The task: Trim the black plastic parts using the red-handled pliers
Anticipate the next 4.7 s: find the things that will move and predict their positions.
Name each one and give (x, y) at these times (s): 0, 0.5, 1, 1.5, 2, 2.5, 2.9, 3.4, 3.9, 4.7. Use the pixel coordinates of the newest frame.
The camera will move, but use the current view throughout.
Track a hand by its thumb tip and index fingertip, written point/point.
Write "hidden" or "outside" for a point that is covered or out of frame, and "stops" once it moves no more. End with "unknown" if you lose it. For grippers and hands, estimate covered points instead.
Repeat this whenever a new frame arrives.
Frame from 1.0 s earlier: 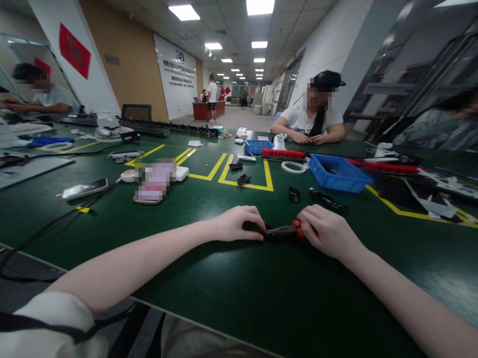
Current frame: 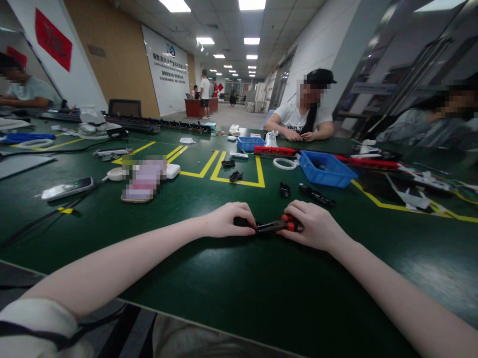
red-handled pliers: (286, 224) (287, 217) (287, 215) (289, 216) (295, 218) (300, 216) (301, 221) (292, 229) (287, 232) (288, 234)
right hand: (279, 229)/(286, 218) (280, 221)/(289, 215) (280, 219)/(287, 215) (292, 225)/(291, 208) (301, 225)/(303, 209) (309, 224)/(308, 205) (307, 230)/(303, 212) (297, 236)/(290, 218) (291, 240)/(288, 226) (291, 244)/(288, 229)

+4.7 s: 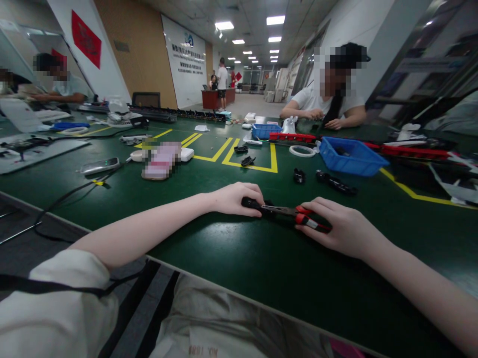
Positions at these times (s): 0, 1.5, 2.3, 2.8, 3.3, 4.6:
left hand: (260, 216)/(265, 210) (270, 218)/(255, 206) (267, 222)/(256, 209) (267, 224)/(258, 208) (268, 224)/(258, 209) (268, 221)/(257, 209)

